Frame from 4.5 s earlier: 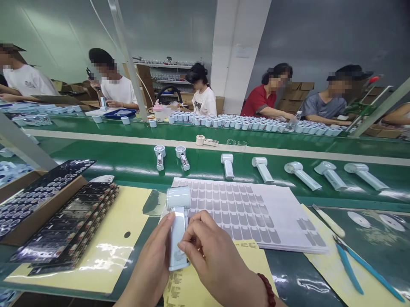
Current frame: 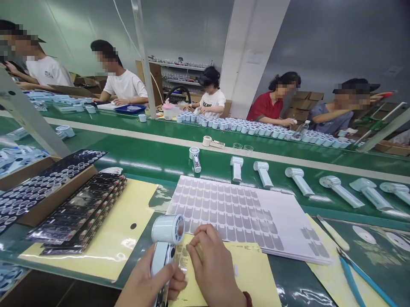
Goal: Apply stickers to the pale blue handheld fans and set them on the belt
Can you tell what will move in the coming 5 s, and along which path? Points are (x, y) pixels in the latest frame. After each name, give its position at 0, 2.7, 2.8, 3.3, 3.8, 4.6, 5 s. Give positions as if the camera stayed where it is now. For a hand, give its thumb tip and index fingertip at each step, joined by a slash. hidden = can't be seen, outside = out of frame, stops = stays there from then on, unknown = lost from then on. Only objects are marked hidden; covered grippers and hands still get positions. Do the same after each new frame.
pale blue handheld fan: (165, 247) (192, 156) stops
pale blue handheld fan: (195, 159) (213, 158) (214, 158) (195, 203) (180, 225) (181, 227) (165, 226)
left hand: (185, 256)/(173, 258) (215, 151)/(217, 153) (217, 155)/(218, 157) (195, 199)/(200, 197) (185, 207)/(184, 209) (185, 211)/(183, 216) (172, 217)/(175, 214)
right hand: (192, 248)/(190, 253) (269, 215)/(266, 202) (268, 215)/(266, 202) (259, 213)/(262, 201) (188, 245)/(197, 218) (185, 248)/(197, 217) (202, 235)/(203, 229)

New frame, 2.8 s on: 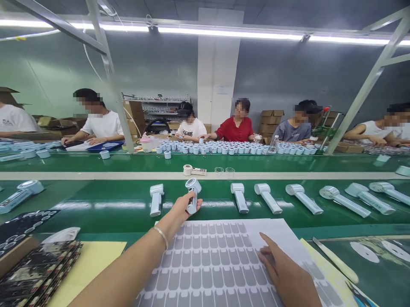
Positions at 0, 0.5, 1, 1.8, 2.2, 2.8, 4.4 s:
pale blue handheld fan: (192, 194) (158, 284) outside outside outside outside outside
left hand: (196, 189)/(199, 191) (167, 264)/(176, 256) (154, 281)/(149, 289) (152, 290)/(145, 305) (133, 306)/(136, 302) outside (158, 283)/(166, 268)
right hand: (265, 255)/(260, 237) (247, 270)/(251, 244) outside outside outside outside outside

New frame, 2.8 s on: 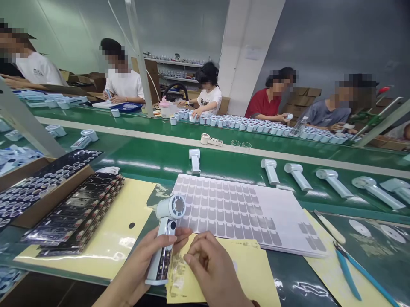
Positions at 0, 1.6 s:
pale blue handheld fan: (165, 239) (186, 216)
left hand: (178, 235)/(181, 227) (189, 204)/(191, 200)
right hand: (189, 254)/(190, 262) (191, 235)/(190, 240)

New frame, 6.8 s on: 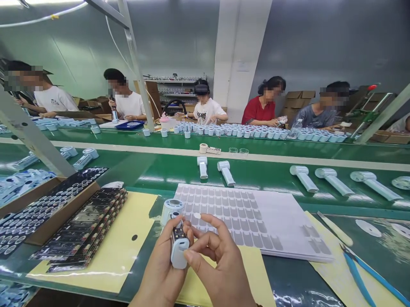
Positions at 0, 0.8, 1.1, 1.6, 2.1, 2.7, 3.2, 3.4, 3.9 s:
pale blue handheld fan: (176, 233) (175, 232) (176, 238) (157, 238) (163, 241) (165, 241) (176, 233) (183, 230) (185, 224)
left hand: (183, 218)/(182, 217) (179, 220)/(180, 219) (179, 225)/(181, 223) (169, 239)/(173, 229) (176, 243)/(179, 235) (177, 243)/(181, 235) (184, 225)/(185, 219) (180, 216)/(187, 214) (183, 214)/(189, 209)
right hand: (186, 254)/(199, 221) (181, 252)/(196, 213) (193, 232)/(203, 206) (185, 267)/(183, 273) (188, 264)/(188, 270) (187, 268)/(184, 276) (188, 255)/(190, 262) (187, 252)/(188, 258) (191, 243)/(190, 249)

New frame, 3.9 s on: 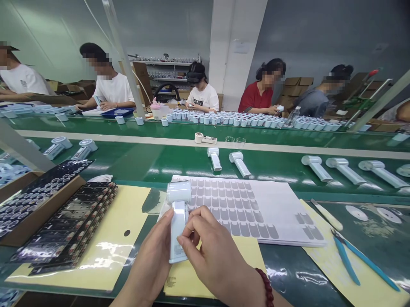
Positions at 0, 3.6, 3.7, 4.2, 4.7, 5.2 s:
pale blue handheld fan: (179, 220) (177, 161) stops
pale blue handheld fan: (83, 150) (181, 203) (179, 208) (171, 227) stops
small grey sticker: hidden (223, 249) (199, 260) (173, 248) (171, 247) (171, 242)
left hand: (176, 209)/(183, 203) (176, 201)/(185, 200) (177, 207)/(182, 203) (174, 212)/(179, 208) (174, 212)/(178, 210) (173, 212)/(177, 211)
right hand: (185, 239)/(184, 246) (220, 240)/(228, 209) (207, 247)/(216, 211) (179, 245)/(191, 210) (178, 243)/(188, 210) (175, 242)/(186, 212)

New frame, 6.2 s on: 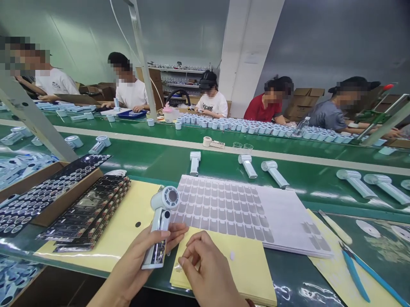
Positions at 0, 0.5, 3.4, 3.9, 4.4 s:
pale blue handheld fan: (160, 228) (168, 232) (188, 158) stops
left hand: (174, 231)/(176, 224) (187, 235)/(186, 223) unknown
right hand: (186, 261)/(184, 265) (193, 255)/(196, 261) (263, 183)/(271, 170) (259, 186)/(260, 181) (259, 189)/(265, 176)

